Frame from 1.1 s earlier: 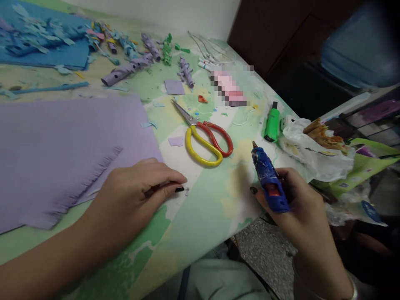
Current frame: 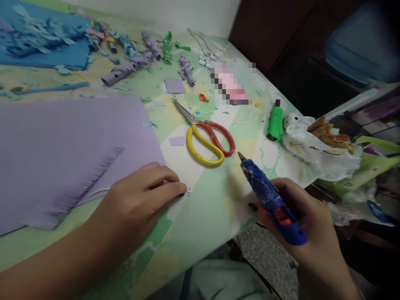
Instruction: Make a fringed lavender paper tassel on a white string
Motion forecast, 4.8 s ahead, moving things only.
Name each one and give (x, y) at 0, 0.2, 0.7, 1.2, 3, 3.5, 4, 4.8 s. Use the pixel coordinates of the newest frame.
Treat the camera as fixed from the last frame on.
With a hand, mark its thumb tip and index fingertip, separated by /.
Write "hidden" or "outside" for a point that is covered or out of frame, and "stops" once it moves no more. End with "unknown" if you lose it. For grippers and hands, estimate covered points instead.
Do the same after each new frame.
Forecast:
blue hot glue gun: (272, 200) (273, 208) (247, 234) (240, 232) (250, 235) (238, 240) (251, 248) (288, 193)
white string: (97, 193) (98, 192) (99, 192) (98, 192) (99, 191) hidden hidden (142, 194)
left hand: (176, 190)/(187, 193) (175, 189)/(188, 193) (174, 189)/(189, 193) (174, 191)/(189, 194) (161, 202)/(183, 202) unknown
right hand: (257, 208)/(262, 196) (257, 216)/(260, 203) (242, 240)/(235, 221) (236, 234)/(230, 223) (238, 238)/(234, 233) (239, 244)/(231, 238) (252, 250)/(241, 235) (270, 200)/(275, 193)

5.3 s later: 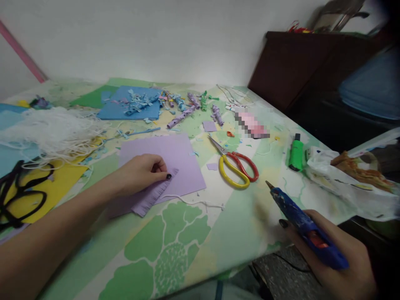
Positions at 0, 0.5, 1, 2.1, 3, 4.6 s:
blue hot glue gun: (304, 226) (310, 234) (331, 244) (317, 242) (279, 223) (268, 225)
fringed lavender paper strip: (155, 191) (157, 191) (202, 206) (242, 230) stops
white string: (189, 203) (189, 203) (189, 203) hidden hidden (208, 215)
left hand: (172, 174)/(164, 176) (169, 181)/(158, 184) (215, 188)/(206, 196) (215, 202)/(221, 206) unknown
right hand: (289, 231)/(292, 222) (295, 239)/(298, 230) (309, 246)/(315, 242) (295, 244)/(300, 238) (268, 229)/(271, 229) (264, 240)/(277, 239)

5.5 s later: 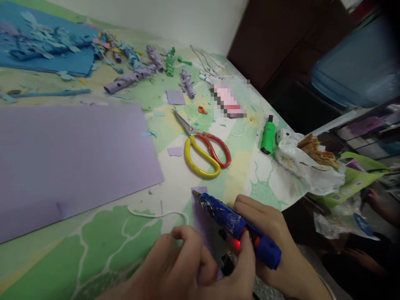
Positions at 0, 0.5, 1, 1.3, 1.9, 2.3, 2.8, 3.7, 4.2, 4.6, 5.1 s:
right hand: (236, 238)/(246, 241) (236, 239)/(246, 242) (229, 239)/(245, 240) (230, 239)/(244, 242) (229, 238)/(244, 240) (228, 241)/(245, 243) (229, 239)/(245, 241) (230, 240)/(243, 240) (232, 242)/(240, 241) (235, 246)/(242, 245) (236, 244)/(241, 246)

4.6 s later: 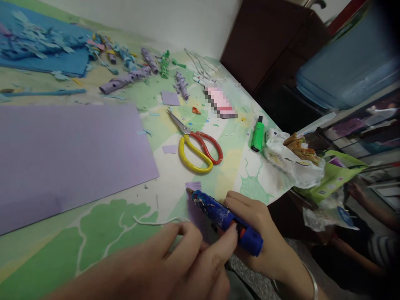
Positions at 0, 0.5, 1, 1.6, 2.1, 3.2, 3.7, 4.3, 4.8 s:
blue hot glue gun: (224, 219) (224, 219) (228, 220) (224, 211) (224, 212) hidden hidden (270, 188) (251, 177)
left hand: (216, 284)/(201, 267) (222, 267)/(210, 262) (203, 273)/(197, 271) (192, 241)/(199, 234) (194, 244)/(197, 235) (186, 186)/(178, 197) (186, 183)/(177, 195) (189, 183)/(180, 197) (189, 183)/(180, 196)
right hand: (225, 233)/(231, 231) (227, 232)/(231, 232) (223, 236)/(232, 233) (219, 227)/(228, 225) (221, 227)/(229, 226) unknown

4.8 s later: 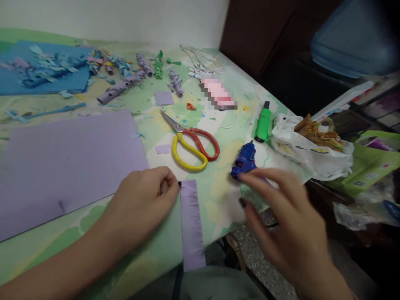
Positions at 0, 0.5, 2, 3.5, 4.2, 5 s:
white string: hidden hidden (156, 190) (172, 187) stops
left hand: (180, 182)/(172, 195) (179, 183)/(172, 195) (171, 188)/(166, 193) (167, 213)/(182, 196) (169, 214)/(182, 192) (161, 210)/(165, 212)
right hand: (245, 201)/(237, 179) (198, 203)/(183, 190) (197, 197)/(182, 191) (196, 193)/(181, 186) (199, 192)/(182, 186) (200, 187)/(190, 176)

